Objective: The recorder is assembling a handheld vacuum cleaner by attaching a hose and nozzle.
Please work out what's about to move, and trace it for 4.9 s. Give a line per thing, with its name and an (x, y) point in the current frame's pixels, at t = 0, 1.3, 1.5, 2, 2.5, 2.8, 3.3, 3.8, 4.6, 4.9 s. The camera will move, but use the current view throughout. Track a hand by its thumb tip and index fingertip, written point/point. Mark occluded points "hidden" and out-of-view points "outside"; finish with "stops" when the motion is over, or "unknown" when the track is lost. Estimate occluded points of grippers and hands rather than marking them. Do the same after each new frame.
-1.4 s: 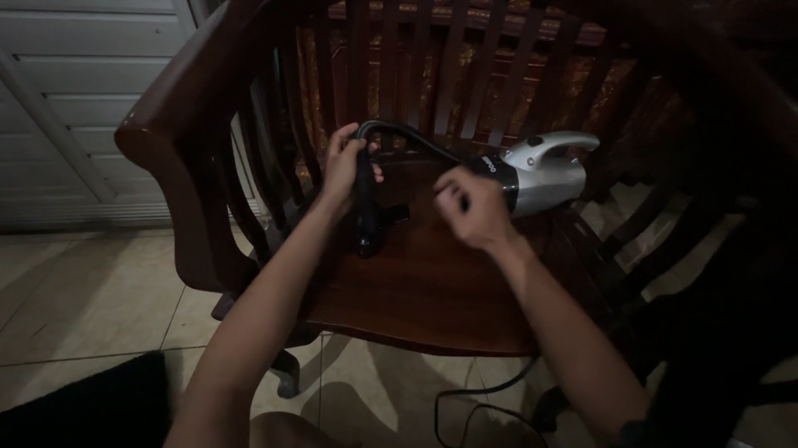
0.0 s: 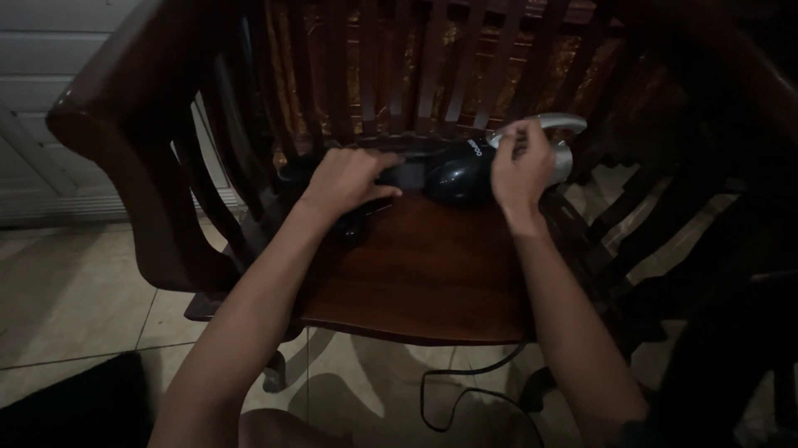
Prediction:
silver and black handheld vacuum cleaner: (486, 169) (486, 169) (486, 169) (486, 169) (486, 169) (486, 169) (509, 172) (506, 173) (513, 172) (514, 174)
black flexible hose with nozzle: (299, 172) (402, 153) (401, 151) (403, 152) (411, 160) (360, 155) (356, 150) (356, 150) (342, 156) (342, 156)
glossy black vacuum attachment: hidden (704, 160) outside outside outside hidden hidden hidden hidden hidden
left hand: (398, 199)/(397, 163) (413, 167)/(404, 130) (418, 163)/(417, 142) (417, 166)/(406, 148) (419, 182)/(409, 150) (420, 182)/(418, 158) (405, 163)/(394, 143) (418, 183)/(413, 179) (433, 190)/(426, 199) (437, 191)/(427, 202)
right hand: (511, 127)/(504, 131) (793, 163)/outside outside outside outside outside (558, 142)/(562, 137) (519, 150)/(537, 143) (536, 133)/(541, 142) (539, 136)/(538, 144)

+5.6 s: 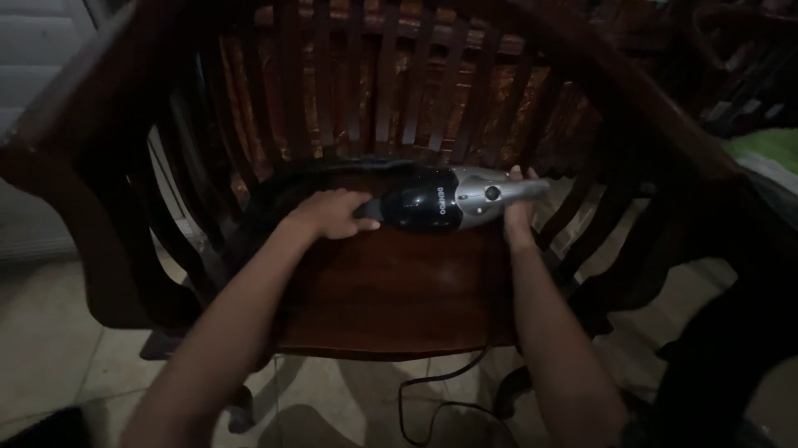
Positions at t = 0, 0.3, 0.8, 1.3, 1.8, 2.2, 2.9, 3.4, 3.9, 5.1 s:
silver and black handheld vacuum cleaner: (456, 199) (455, 197) (457, 201) (452, 200) (455, 198) (453, 199) (450, 199) (453, 206) (467, 217) (470, 219)
black flexible hose with nozzle: (293, 178) (285, 176) (282, 179) (288, 177) (295, 177) (291, 177) (291, 184) (287, 182) (281, 134) (271, 166)
left hand: (376, 231)/(369, 211) (372, 218)/(366, 211) (374, 219)/(372, 218) (370, 218)/(365, 222) (378, 232)/(372, 218) (372, 230)/(364, 220) (372, 227)/(366, 213) (291, 193)/(278, 187) (300, 148)/(297, 159) (370, 253)/(359, 223)
right hand: (519, 166)/(529, 166) (513, 165)/(508, 176) (512, 166)/(495, 181) (510, 167)/(498, 179) (507, 168)/(497, 180) (509, 168)/(506, 173) (506, 169)/(496, 181) (505, 175)/(502, 187) (516, 180)/(507, 189) (526, 192)/(523, 196)

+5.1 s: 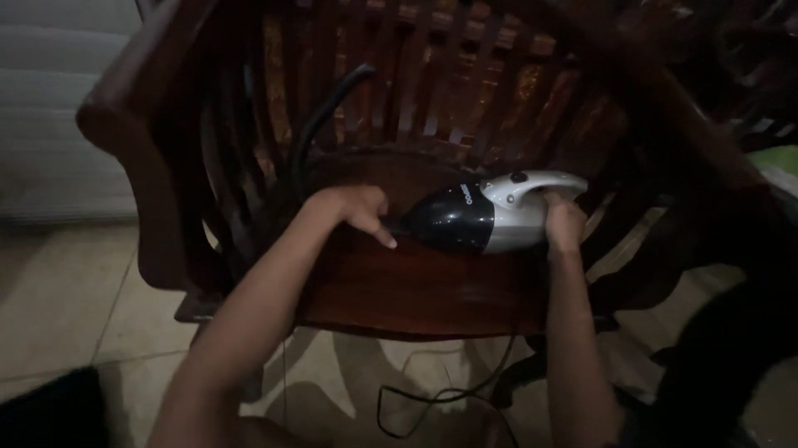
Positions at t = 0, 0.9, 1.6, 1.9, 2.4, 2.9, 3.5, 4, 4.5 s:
silver and black handheld vacuum cleaner: (491, 217) (490, 217) (493, 220) (494, 223) (498, 220) (512, 231) (496, 231) (501, 225) (501, 225)
black flexible hose with nozzle: (299, 149) (299, 147) (322, 105) (324, 106) (288, 87) (321, 116) (367, 146) (347, 134) (352, 150)
left hand: (392, 244)/(381, 213) (379, 145)/(372, 122) (339, 100)/(328, 97) (323, 84)/(350, 78) (268, 65)/(323, 84) (368, 104)/(356, 79) (391, 142)/(386, 119) (380, 157)/(350, 120) (389, 163)/(387, 183)
right hand: (551, 193)/(547, 197) (562, 195)/(564, 195) (571, 197)/(606, 182) (553, 188)/(583, 156) (538, 181)/(542, 189) (540, 169)/(573, 215) (492, 181)/(520, 151) (279, 225)/(273, 188) (264, 223)/(286, 211)

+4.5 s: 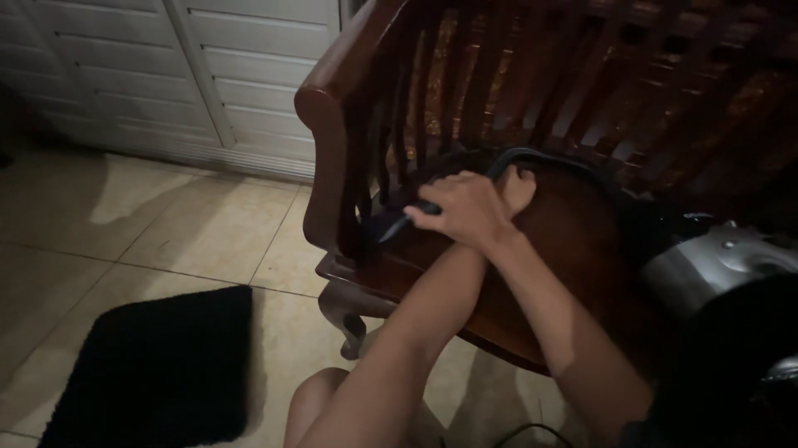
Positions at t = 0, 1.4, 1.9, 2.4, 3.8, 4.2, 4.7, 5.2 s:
silver and black handheld vacuum cleaner: (692, 261) (692, 261) (699, 275) (681, 268) (676, 270) (681, 268) (684, 273) (689, 275)
black flexible hose with nozzle: (509, 156) (511, 125) (499, 125) (491, 118) (476, 106) (444, 101) (482, 95) (456, 101)
left hand: (525, 172)/(517, 192) (585, 191)/(586, 186) (648, 288)/(680, 214) (640, 294)/(669, 196) (637, 306)/(678, 222) (647, 306)/(685, 222) stops
right hand: (409, 210)/(428, 202) (417, 218)/(416, 195) (425, 226)/(423, 201) (419, 220)/(408, 198) (397, 182)/(407, 157) (367, 174)/(381, 137) (399, 170)/(409, 146) (383, 177)/(390, 152)

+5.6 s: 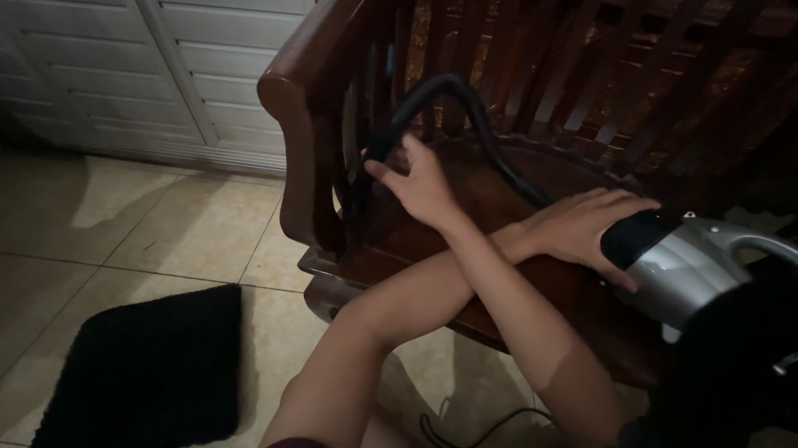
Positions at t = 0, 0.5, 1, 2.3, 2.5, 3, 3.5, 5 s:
black flexible hose with nozzle: (449, 82) (457, 80) (456, 77) (471, 79) (472, 79) (481, 75) stops
right hand: (366, 165)/(370, 144) (369, 162)/(375, 147) (370, 159)/(377, 140) (392, 154)/(400, 142) (391, 153)/(400, 148) (399, 147)/(403, 139) (406, 145)/(412, 136) (401, 144)/(415, 142)

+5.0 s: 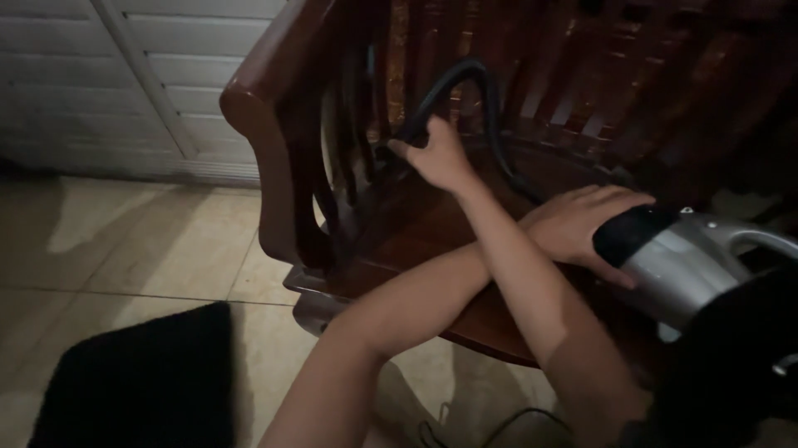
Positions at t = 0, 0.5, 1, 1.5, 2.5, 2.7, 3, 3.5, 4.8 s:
silver and black handheld vacuum cleaner: (663, 259) (655, 261) (656, 262) (656, 263) (674, 277) (669, 274) (677, 277) (677, 277) (687, 276)
black flexible hose with nozzle: (471, 67) (475, 61) (478, 55) (478, 55) (491, 65) (500, 59) (566, 51) (552, 50) (531, 52)
left hand: (625, 288)/(656, 199) (619, 289)/(646, 201) (619, 290)/(647, 202) (621, 290)/(650, 200) (629, 253)/(646, 197) (613, 246)/(622, 178) (566, 246)/(583, 194) (482, 152)/(494, 117) (449, 94)/(451, 62)
right hand: (389, 142)/(403, 140) (391, 132)/(404, 131) (400, 124)/(414, 127) (410, 129)/(415, 121) (429, 153)/(433, 139) (450, 160)/(452, 145) (487, 138)/(493, 128) (483, 151)/(493, 129) (662, 272)/(757, 241)

